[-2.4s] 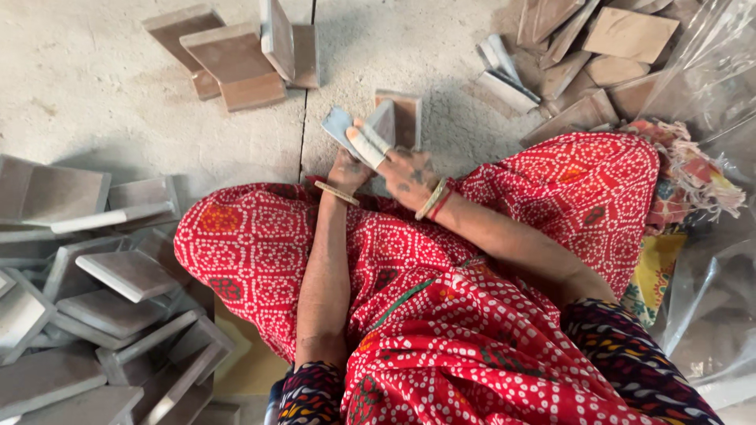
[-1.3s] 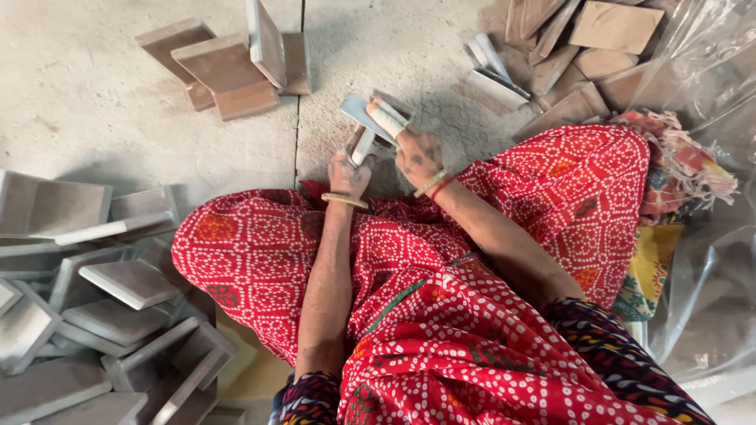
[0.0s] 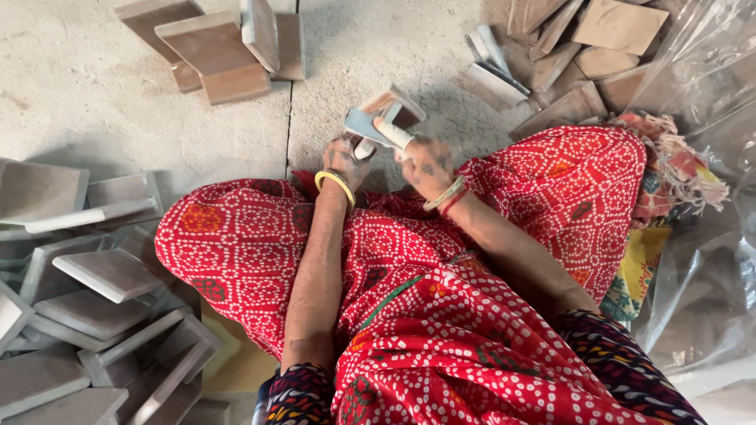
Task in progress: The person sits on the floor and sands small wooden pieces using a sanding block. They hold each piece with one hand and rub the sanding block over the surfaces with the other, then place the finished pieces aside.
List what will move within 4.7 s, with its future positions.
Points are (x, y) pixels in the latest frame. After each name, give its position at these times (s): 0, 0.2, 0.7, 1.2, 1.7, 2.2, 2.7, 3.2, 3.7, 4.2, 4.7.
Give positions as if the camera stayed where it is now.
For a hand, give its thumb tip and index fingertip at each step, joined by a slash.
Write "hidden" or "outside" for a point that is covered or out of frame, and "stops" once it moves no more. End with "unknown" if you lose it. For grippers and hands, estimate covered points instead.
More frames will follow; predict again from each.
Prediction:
blue-grey flat scraper blade: (366, 128) (389, 105) (400, 129) (389, 124) (358, 164) (368, 153) (377, 169) (394, 144) (379, 154) (388, 108) (364, 109)
brown T-shaped tile piece: (384, 116) (381, 127) (393, 139) (380, 139) (386, 130) (387, 127) (392, 138) (393, 142) (395, 130) (381, 131) (366, 123)
left hand: (373, 162)/(366, 143) (368, 157)/(367, 139) (377, 167)/(383, 133) (368, 164)/(367, 133) (366, 166)/(359, 144) (374, 159)/(363, 128) (384, 164)/(364, 132) (381, 168)/(368, 133) (381, 154)/(363, 129) (367, 164)/(359, 133) (370, 145)/(354, 142)
right hand: (404, 144)/(399, 133) (419, 144)/(419, 139) (434, 154)/(432, 150) (422, 159)/(424, 156) (407, 171)/(408, 161) (414, 176)/(409, 161) (418, 194)/(423, 185) (424, 183)/(425, 171) (419, 185)/(422, 177) (414, 150)/(409, 127) (402, 133)/(399, 124)

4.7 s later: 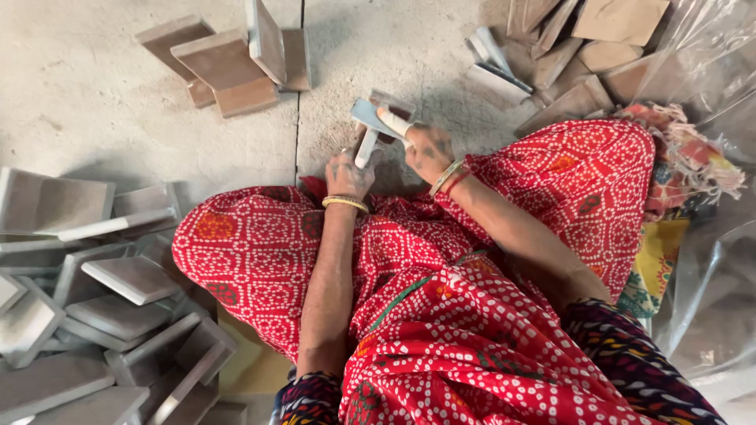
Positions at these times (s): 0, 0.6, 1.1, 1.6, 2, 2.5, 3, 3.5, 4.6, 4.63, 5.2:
blue-grey flat scraper blade: (372, 118) (363, 130) (357, 144) (347, 119) (346, 111) (384, 123) (377, 136) (383, 147) (359, 108) (357, 106) (336, 117)
brown T-shaped tile piece: (374, 131) (382, 126) (385, 122) (362, 129) (356, 121) (373, 126) (369, 141) (372, 133) (358, 133) (354, 131) (370, 127)
left hand: (379, 152)/(363, 151) (378, 158)/(368, 153) (379, 154)/(370, 147) (360, 153)/(348, 146) (352, 143)/(340, 140) (353, 141)/(357, 120) (344, 126)/(353, 110) (330, 117)/(353, 107) (312, 117)/(341, 108) (310, 117)/(340, 108) (307, 113)/(343, 97)
right hand: (410, 139)/(407, 130) (404, 165)/(403, 157) (404, 161)/(400, 153) (383, 168)/(368, 149) (373, 142)/(374, 144) (410, 151)/(400, 122) (402, 173)/(391, 135) (383, 188)/(389, 144) (360, 162)/(377, 156) (357, 159)/(371, 148) (337, 147)/(333, 128)

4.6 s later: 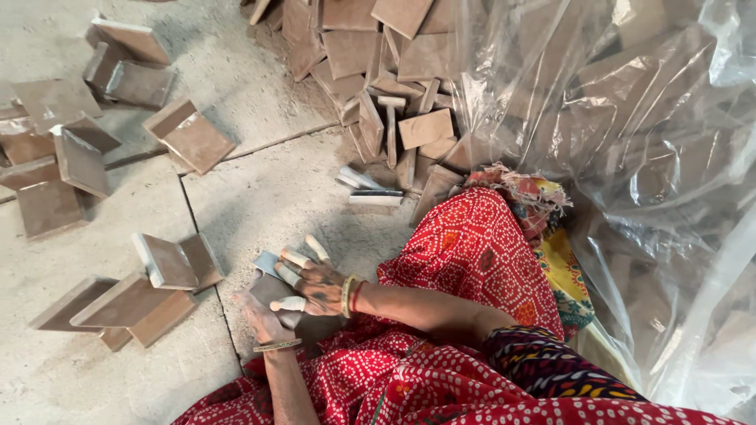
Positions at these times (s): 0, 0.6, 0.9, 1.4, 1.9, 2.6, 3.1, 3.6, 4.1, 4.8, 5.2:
blue-grey flat scraper blade: (272, 264) (254, 288) (249, 299) (243, 287) (270, 256) (285, 247) (290, 258) (308, 254) (301, 264) (301, 281) (300, 271)
brown T-shaped tile piece: (279, 287) (292, 276) (290, 277) (288, 276) (292, 278) (299, 270) (303, 272) (313, 271) (310, 271) (312, 262) (309, 260)
left hand: (231, 299)/(258, 272) (227, 296)/(257, 263) (250, 311)/(257, 266) (234, 302)/(251, 265) (271, 267)/(280, 259) (312, 281)/(310, 288) (319, 290)/(310, 282) (333, 288)/(319, 279) (326, 289)/(311, 272) (324, 296)/(319, 281) (323, 291)/(315, 272)
right hand: (292, 310)/(302, 291) (266, 314)/(256, 298) (265, 322)/(254, 289) (268, 323)/(254, 306) (284, 283)/(270, 268) (314, 261)/(307, 253) (319, 265)/(307, 258) (333, 252)/(317, 250) (329, 268)/(316, 261) (334, 285)/(328, 279) (335, 284)/(334, 280)

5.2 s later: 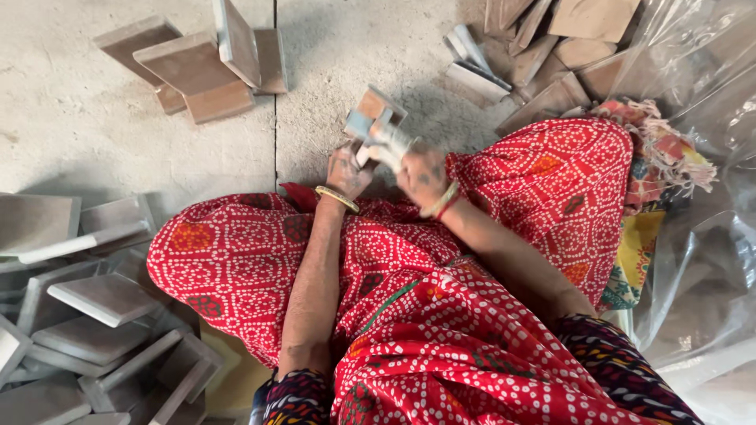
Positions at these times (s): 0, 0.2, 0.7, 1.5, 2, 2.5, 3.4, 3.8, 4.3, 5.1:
blue-grey flat scraper blade: (361, 128) (357, 131) (353, 134) (355, 124) (365, 103) (336, 144) (340, 133) (345, 128) (353, 128) (389, 135)
brown T-shaped tile piece: (373, 122) (374, 121) (375, 125) (373, 119) (362, 135) (375, 128) (379, 127) (381, 128) (379, 127) (388, 143)
left hand: (373, 159)/(373, 137) (378, 160)/(373, 131) (379, 163)/(373, 143) (373, 156)/(366, 134) (374, 162)/(366, 130) (368, 160)/(364, 138) (376, 164)/(369, 142) (381, 169)/(374, 143) (371, 172)/(372, 151) (378, 188)/(380, 157)
right hand: (389, 158)/(390, 153) (385, 157)/(378, 145) (386, 165)/(383, 160) (384, 163)/(373, 146) (382, 139)/(374, 121) (370, 161)/(358, 150) (366, 172)/(353, 161) (374, 153)/(363, 133) (378, 144)/(370, 117) (414, 157)/(403, 138)

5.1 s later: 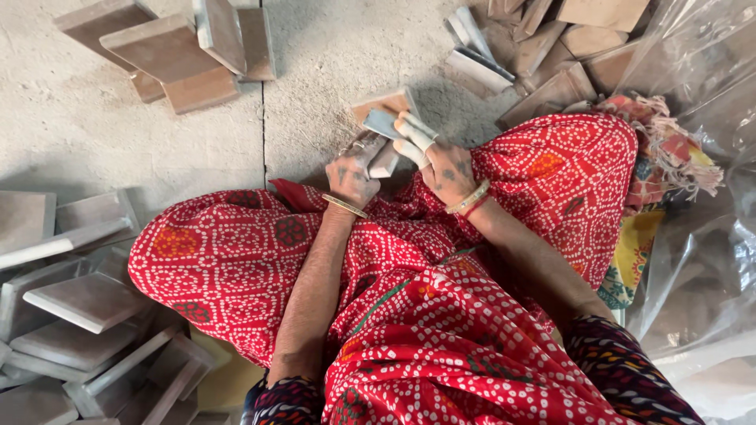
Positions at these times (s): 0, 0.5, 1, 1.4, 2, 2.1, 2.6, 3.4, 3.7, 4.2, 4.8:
blue-grey flat scraper blade: (384, 123) (379, 117) (385, 127) (377, 129) (350, 149) (358, 124) (348, 130) (348, 115) (354, 101) (347, 108) (370, 86)
brown T-shaped tile piece: (383, 130) (378, 126) (382, 129) (377, 124) (369, 111) (365, 108) stops
left hand: (372, 176)/(374, 145) (369, 169)/(369, 136) (370, 173)/(373, 137) (366, 168)/(364, 146) (363, 150)/(358, 143) (361, 151)/(358, 141) (364, 146)/(356, 122) (366, 147)/(357, 135) (362, 144)/(353, 127) (359, 143)/(353, 129) (362, 144)/(355, 120)
right hand: (410, 147)/(399, 126) (406, 145)/(399, 130) (426, 149)/(409, 129) (418, 155)/(406, 143) (401, 155)/(388, 144) (396, 152)/(390, 145) (392, 148)/(385, 140) (385, 153)/(385, 146) (393, 132)/(384, 116) (390, 147)/(383, 136) (405, 131)/(402, 116)

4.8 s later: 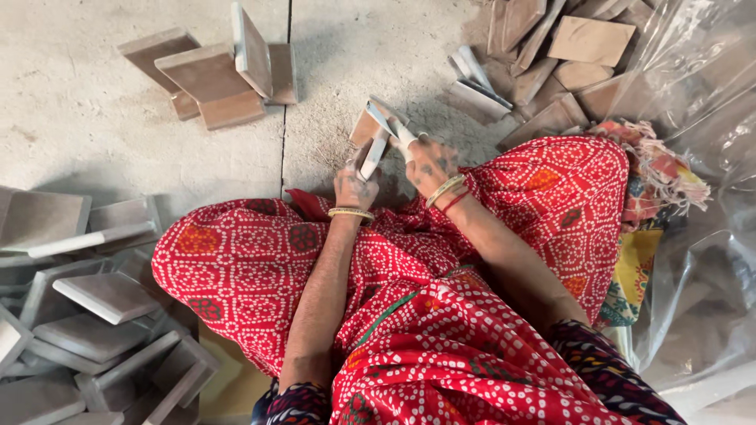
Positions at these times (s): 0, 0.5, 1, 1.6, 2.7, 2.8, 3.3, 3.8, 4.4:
blue-grey flat scraper blade: (382, 119) (366, 180) (364, 151) (360, 172) (334, 172) (344, 170) (380, 139) stops
brown T-shaped tile piece: (373, 137) (384, 141) (379, 136) (380, 135) (359, 150) (350, 150) (355, 149) (364, 149) (365, 149)
left hand: (373, 172)/(367, 150) (381, 178)/(379, 168) (380, 173)/(371, 156) (383, 170)/(374, 162) (296, 147)/(323, 123) (304, 141)/(315, 123) (350, 133)/(318, 128) (375, 138)/(343, 127) (380, 136)/(353, 119)
right hand: (413, 161)/(411, 147) (404, 182)/(400, 172) (400, 182)/(399, 169) (400, 176)/(398, 167) (365, 207)/(365, 196) (375, 203)/(374, 189) (392, 166)/(408, 137) (386, 163)/(398, 145) (383, 162)/(393, 147)

